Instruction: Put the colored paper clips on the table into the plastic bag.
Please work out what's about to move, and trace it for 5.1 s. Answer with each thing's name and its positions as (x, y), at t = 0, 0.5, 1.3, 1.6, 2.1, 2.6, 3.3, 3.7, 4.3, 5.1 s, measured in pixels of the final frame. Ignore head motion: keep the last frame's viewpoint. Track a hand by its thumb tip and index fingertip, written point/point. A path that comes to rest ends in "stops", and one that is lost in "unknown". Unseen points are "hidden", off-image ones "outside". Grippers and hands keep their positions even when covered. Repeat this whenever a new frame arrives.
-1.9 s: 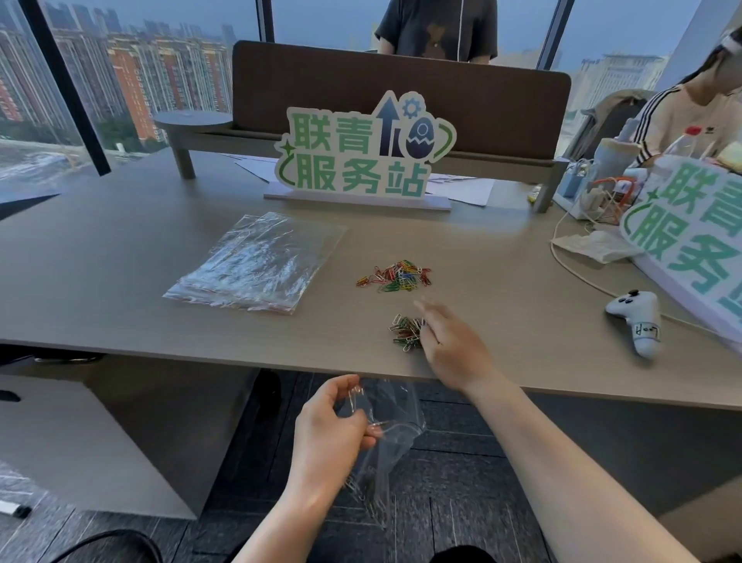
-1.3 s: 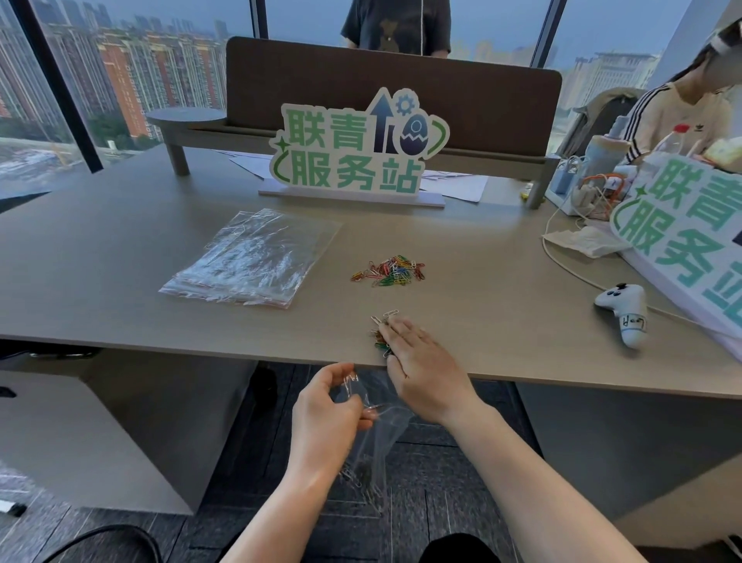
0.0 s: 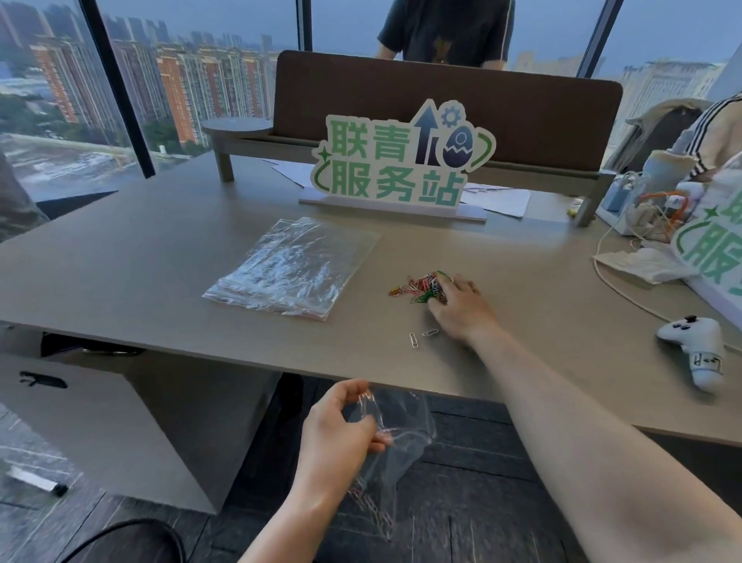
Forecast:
colored paper clips: (422, 288) (411, 294) (396, 327) (389, 345) (376, 343) (393, 316) (388, 318) (375, 338) (360, 392) (328, 509)
clear zip bag with red seal: (391, 455) (391, 453) (394, 463) (387, 467) (371, 467) (362, 463) (359, 447) (356, 454) (347, 460) (331, 468)
left hand: (365, 418)/(371, 383) (368, 417)/(374, 386) (370, 416)/(373, 382) (366, 416)/(369, 381) (354, 412)/(351, 376) (344, 413)/(338, 374) (337, 417)/(340, 379) (333, 415)/(335, 378) (323, 411)/(326, 375) (321, 411)/(325, 374)
right hand: (432, 299)/(441, 275) (416, 306)/(418, 285) (412, 353)/(405, 321) (405, 369)/(397, 333) (381, 395)/(368, 351) (391, 394)/(370, 355) (391, 293)/(395, 270) (378, 311)/(372, 290) (356, 349)/(343, 323) (341, 389)/(316, 361)

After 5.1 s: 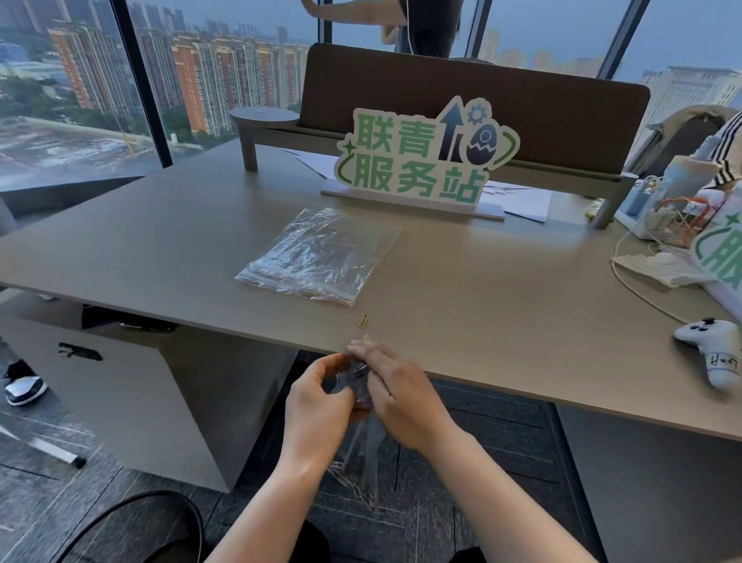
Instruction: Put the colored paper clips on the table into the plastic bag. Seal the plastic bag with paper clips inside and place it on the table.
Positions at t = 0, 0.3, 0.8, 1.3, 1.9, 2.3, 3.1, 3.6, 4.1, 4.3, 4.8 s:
colored paper clips: (362, 478) (355, 478) (358, 480) (358, 495) (352, 539) (417, 511) (498, 353) (486, 333) (481, 334) stops
clear zip bag with red seal: (361, 443) (365, 435) (363, 439) (360, 444) (347, 452) (392, 409) (503, 255) (500, 258) (500, 266) (497, 272) (498, 274)
left hand: (352, 390)/(356, 355) (345, 390)/(348, 355) (348, 387)/(349, 357) (344, 396)/(339, 364) (287, 391)/(298, 367) (295, 335)/(313, 310) (431, 93)/(439, 81) (470, 129)/(478, 107) (480, 138)/(485, 114) (476, 148)/(483, 149) (482, 143)/(495, 148)
right hand: (372, 370)/(348, 342) (385, 331)/(363, 304) (385, 369)/(353, 342) (396, 400)/(380, 382) (390, 403)/(395, 423) (446, 321)/(453, 344) (698, 105)/(697, 124) (595, 119)/(593, 99) (490, 133)/(493, 146) (487, 140)/(495, 154) (496, 138)/(499, 150)

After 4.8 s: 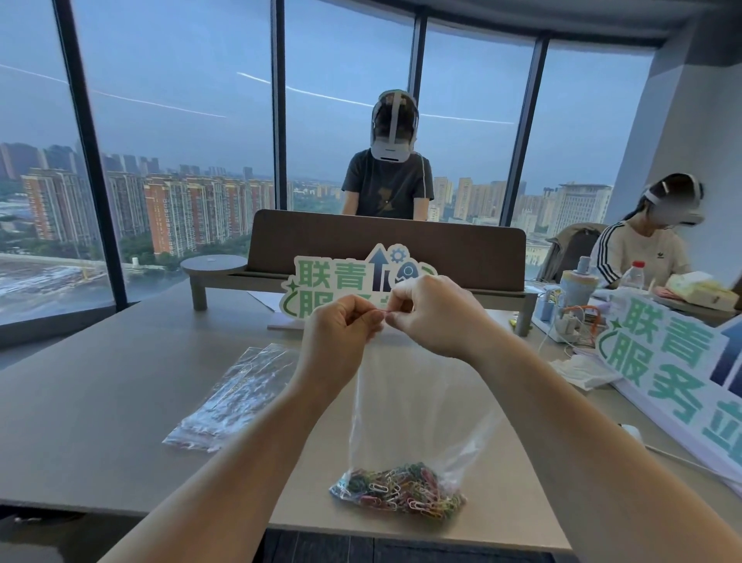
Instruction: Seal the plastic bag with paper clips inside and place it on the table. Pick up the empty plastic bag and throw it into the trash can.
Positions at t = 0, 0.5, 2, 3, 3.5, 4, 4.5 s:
crinkled empty plastic bag: (235, 398) (235, 398) (235, 398) (258, 392) (228, 397) (18, 445) outside
left hand: (376, 313)/(382, 321) (355, 302)/(362, 313) (304, 320)/(313, 322) (210, 422)/(181, 415) (152, 440)/(159, 427) outside outside
right hand: (383, 312)/(388, 320) (438, 315)/(442, 323) (430, 299)/(427, 292) (258, 437)/(264, 436) (248, 427)/(247, 426) (15, 485)/(11, 475) outside

